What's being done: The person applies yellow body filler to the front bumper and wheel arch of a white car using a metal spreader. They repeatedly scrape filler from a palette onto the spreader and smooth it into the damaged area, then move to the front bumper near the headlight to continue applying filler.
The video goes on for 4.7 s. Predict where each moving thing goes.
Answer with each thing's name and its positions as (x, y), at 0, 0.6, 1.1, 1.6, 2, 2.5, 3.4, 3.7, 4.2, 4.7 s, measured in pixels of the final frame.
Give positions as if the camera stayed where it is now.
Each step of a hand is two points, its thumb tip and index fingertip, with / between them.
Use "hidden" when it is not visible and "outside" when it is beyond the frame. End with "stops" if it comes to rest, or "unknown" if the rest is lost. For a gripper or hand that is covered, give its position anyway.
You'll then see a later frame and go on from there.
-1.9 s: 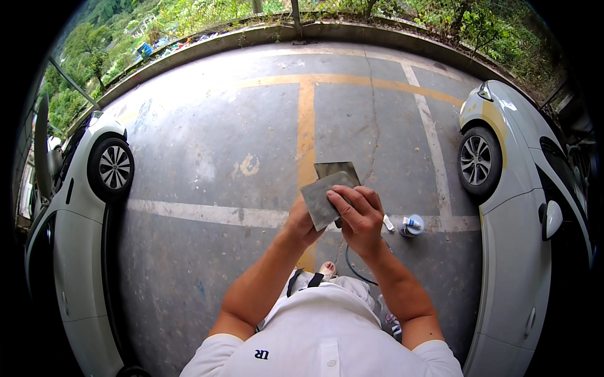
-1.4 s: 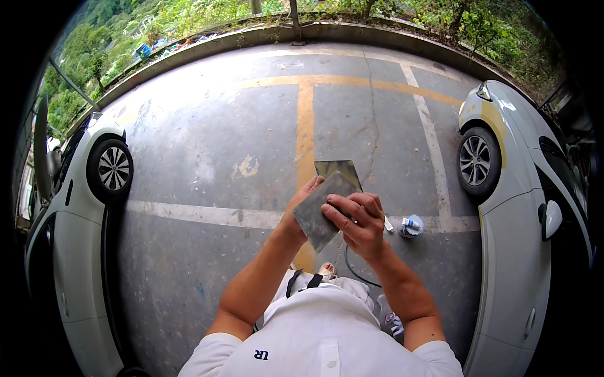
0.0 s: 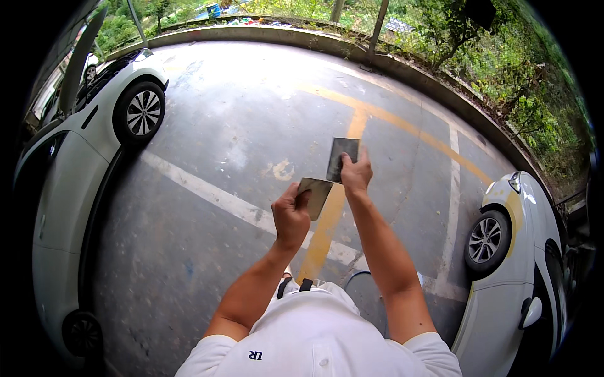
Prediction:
gray metal spreader: (343, 159) (306, 147) (377, 146) (454, 133) (493, 176) (483, 200) (444, 264) hidden hidden hidden
yellow-stained metal spreader: (314, 197) (312, 168) (399, 132) (461, 142) (477, 172) (481, 223) (429, 245) (427, 254) (415, 259) (423, 249)
left hand: (309, 192)/(309, 190) (307, 157)/(312, 154) (384, 109)/(408, 120) (449, 131)/(459, 142) (484, 163)/(484, 176) (489, 215)/(480, 229) (442, 244)/(427, 259) (437, 246)/(418, 261) (428, 252)/(405, 263) (439, 245)/(420, 258)
right hand: (350, 155)/(356, 153) (336, 152)/(332, 144) (389, 160)/(391, 142) (453, 145)/(459, 141) (488, 176)/(488, 178) (473, 210)/(478, 218) (435, 248)/(439, 261) (425, 244)/(429, 255) (418, 250)/(419, 259) (421, 225)/(424, 231)

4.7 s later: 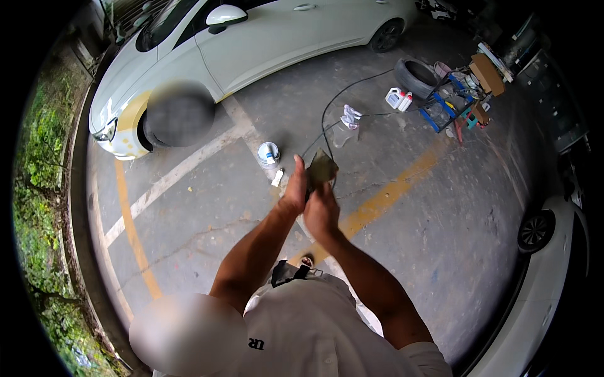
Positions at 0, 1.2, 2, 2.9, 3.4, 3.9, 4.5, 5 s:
gray metal spreader: hidden (364, 158) (376, 200) (276, 172) (271, 166) (279, 165) (315, 191) (305, 210)
yellow-stained metal spreader: (321, 170) (350, 179) (343, 199) (222, 175) (262, 165) (268, 155) (286, 178) (285, 204)
round metal can lid: (268, 153) (268, 153) (268, 153) (268, 153) (268, 153) (266, 151) (289, 158) (295, 182)
blue and white hardener tube: (269, 156) (269, 156) (269, 156) (269, 156) (269, 156) (276, 151) (312, 178) (304, 196)
left hand: (304, 157)/(329, 165) (342, 179)/(342, 176) (335, 188)/(339, 190) (222, 166)/(224, 170) (258, 157)/(257, 155) (259, 152)/(259, 153) (291, 167)/(291, 165) (292, 196)/(292, 195)
right hand: (312, 193)/(316, 185) (372, 149)/(371, 146) (379, 199)/(381, 194) (282, 169)/(283, 169) (269, 158)/(274, 154) (276, 156)/(281, 153) (316, 180)/(318, 180) (305, 202)/(310, 198)

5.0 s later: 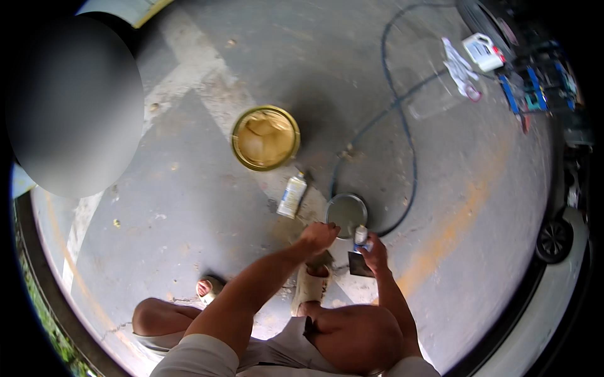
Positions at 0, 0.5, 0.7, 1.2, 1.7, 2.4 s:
gray metal spreader: (361, 265) (295, 167) (272, 149) (274, 124) (255, 134) hidden
yellow-stained metal spreader: (320, 260) (267, 205) (256, 193) (245, 193) (240, 194) (245, 188)
round metal can lid: (346, 216) (323, 222) stops
blue and white hardener tube: (361, 238) (349, 249) stops
left hand: (335, 240)/(333, 235) (271, 164)/(277, 174) (244, 154)/(253, 163) (247, 161)/(235, 139) (246, 162)/(238, 138) (245, 157)/(235, 144)
right hand: (359, 246)/(369, 235) (304, 159)/(298, 158) (282, 143)/(278, 141) (273, 131)/(272, 130) (260, 140)/(256, 138) (276, 140)/(278, 138)

